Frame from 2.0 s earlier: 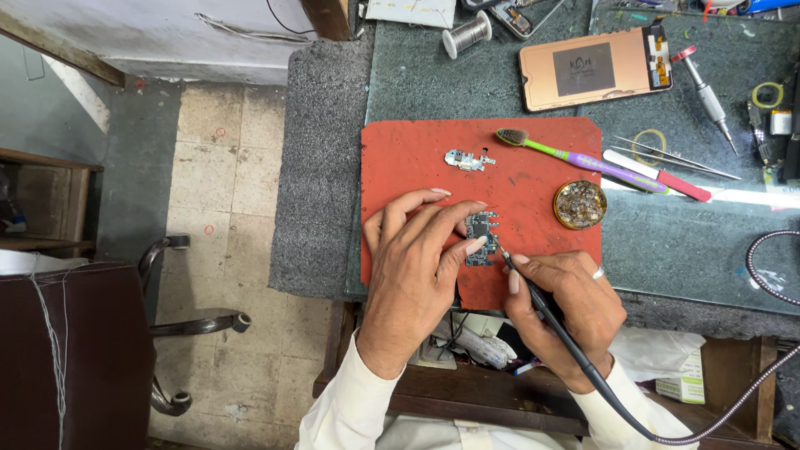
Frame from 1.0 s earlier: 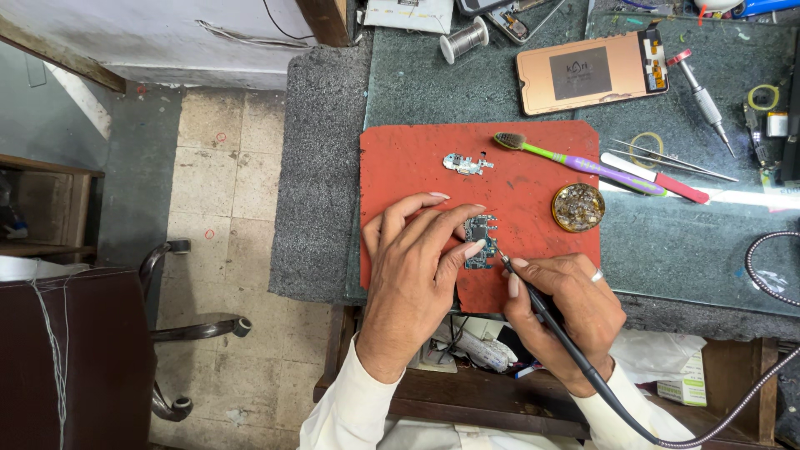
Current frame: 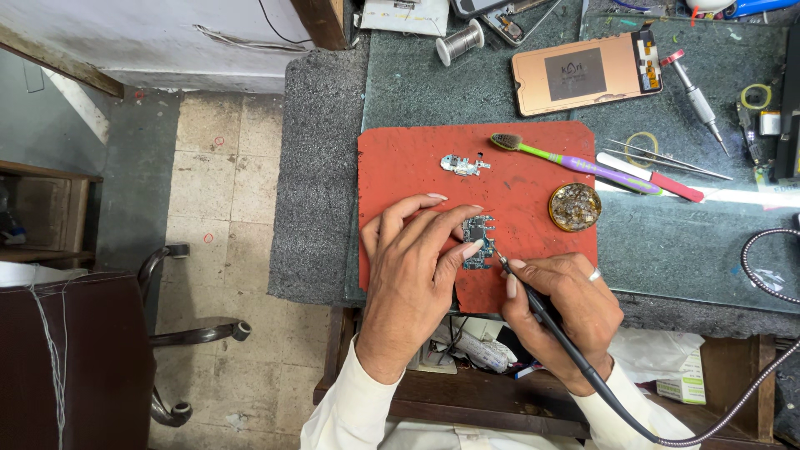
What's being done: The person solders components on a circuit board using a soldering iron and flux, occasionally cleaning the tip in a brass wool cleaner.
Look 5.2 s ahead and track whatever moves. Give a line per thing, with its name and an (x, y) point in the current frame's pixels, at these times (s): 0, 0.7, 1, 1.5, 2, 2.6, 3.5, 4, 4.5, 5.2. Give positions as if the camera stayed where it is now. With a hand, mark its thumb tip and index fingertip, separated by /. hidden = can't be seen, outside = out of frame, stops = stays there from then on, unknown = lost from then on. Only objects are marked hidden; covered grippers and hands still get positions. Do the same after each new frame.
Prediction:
black soldering iron: (555, 330) (558, 332) (569, 331) (658, 315) (643, 308) (640, 309) (559, 328) stops
right hand: (512, 277)/(519, 267) (513, 277)/(520, 267) (527, 279)/(534, 271) (617, 242)/(624, 249) (599, 239)/(605, 249) (595, 242)/(603, 251) (517, 279)/(526, 268) stops

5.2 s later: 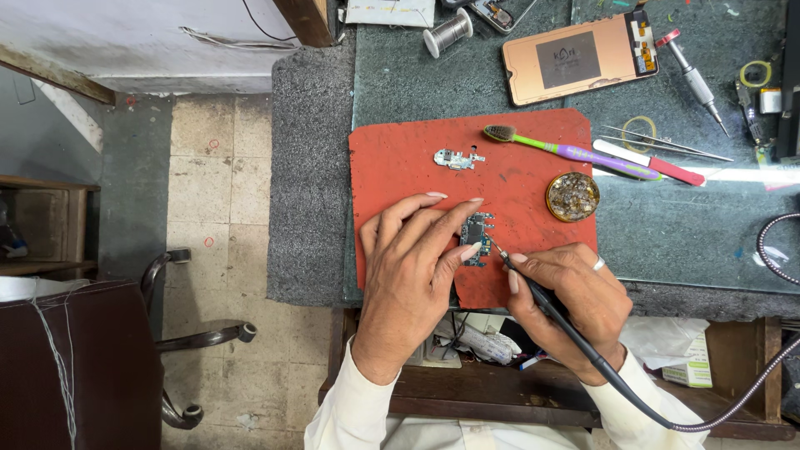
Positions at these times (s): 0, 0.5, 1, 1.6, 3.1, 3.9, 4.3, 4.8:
black soldering iron: (561, 321) (559, 319) (558, 320) (559, 322) (561, 325) (584, 323) (583, 325) (566, 324)
dark green circuit board: (475, 238) (473, 239) (472, 240) (471, 240) (471, 241) (468, 252) stops
left hand: (472, 250)/(475, 201) (470, 250)/(476, 201) (470, 251)/(474, 200) (467, 250)/(473, 199) (467, 251)/(472, 201) (465, 247)/(473, 216) (473, 259)/(468, 206) (470, 267)/(474, 232)
right hand: (514, 274)/(521, 260) (516, 275)/(522, 262) (513, 275)/(520, 262) (512, 275)/(519, 261) (515, 275)/(523, 262) (549, 271)/(562, 262) (542, 278)/(548, 264) (528, 286)/(538, 274)

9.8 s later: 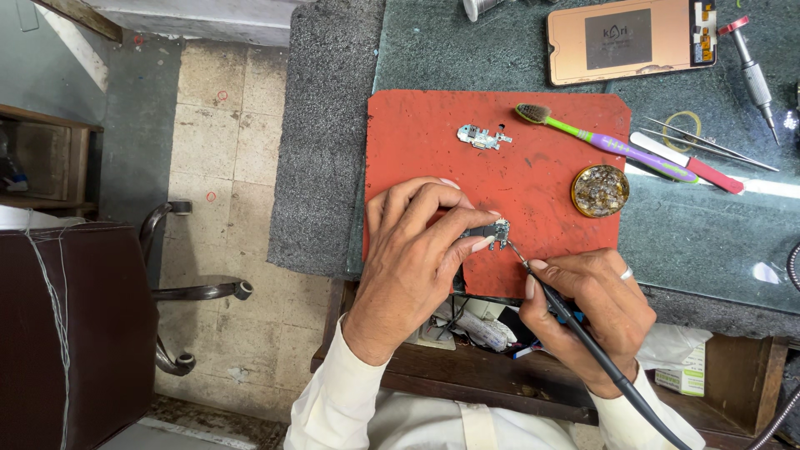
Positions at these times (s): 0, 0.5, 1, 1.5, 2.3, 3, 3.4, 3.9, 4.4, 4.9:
black soldering iron: (574, 325) (573, 324) (574, 324) (573, 324) (573, 325) (571, 326) (574, 324) (572, 325) (568, 326) (554, 346)

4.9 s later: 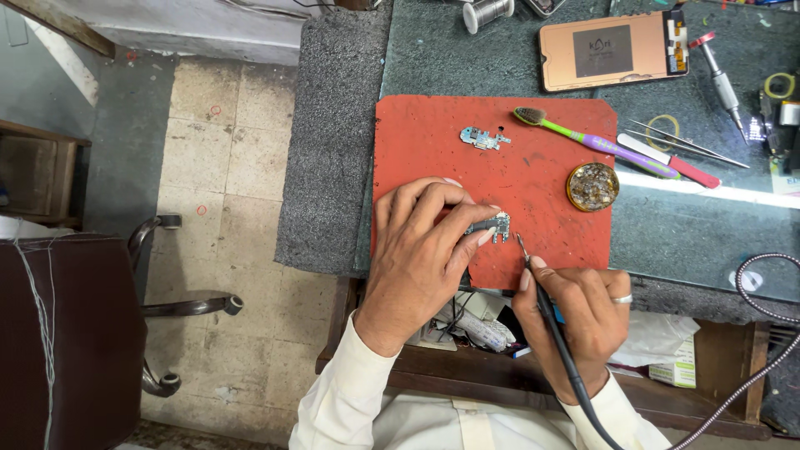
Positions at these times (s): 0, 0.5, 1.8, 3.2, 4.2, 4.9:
black soldering iron: (556, 335) (553, 348) (729, 322) outside outside outside
right hand: (529, 272)/(535, 266) (523, 289)/(526, 273) (696, 255)/(703, 253) outside outside outside

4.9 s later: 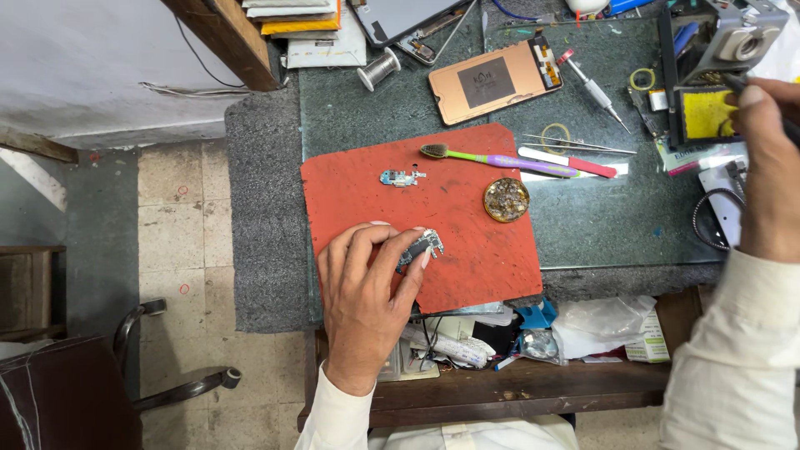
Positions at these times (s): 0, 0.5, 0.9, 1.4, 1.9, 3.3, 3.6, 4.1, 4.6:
black soldering iron: (785, 122) (771, 132) (771, 120) (778, 92) (755, 141) (753, 154) (749, 160) (748, 162) (779, 155)
right hand: (753, 99)/(748, 86) (749, 106)/(744, 96) (766, 102)/(750, 96) (797, 140)/(762, 132) (776, 141)/(744, 137) (770, 141)/(743, 145) (761, 151)/(739, 153) (768, 161)/(742, 163) (791, 159)/(771, 157)

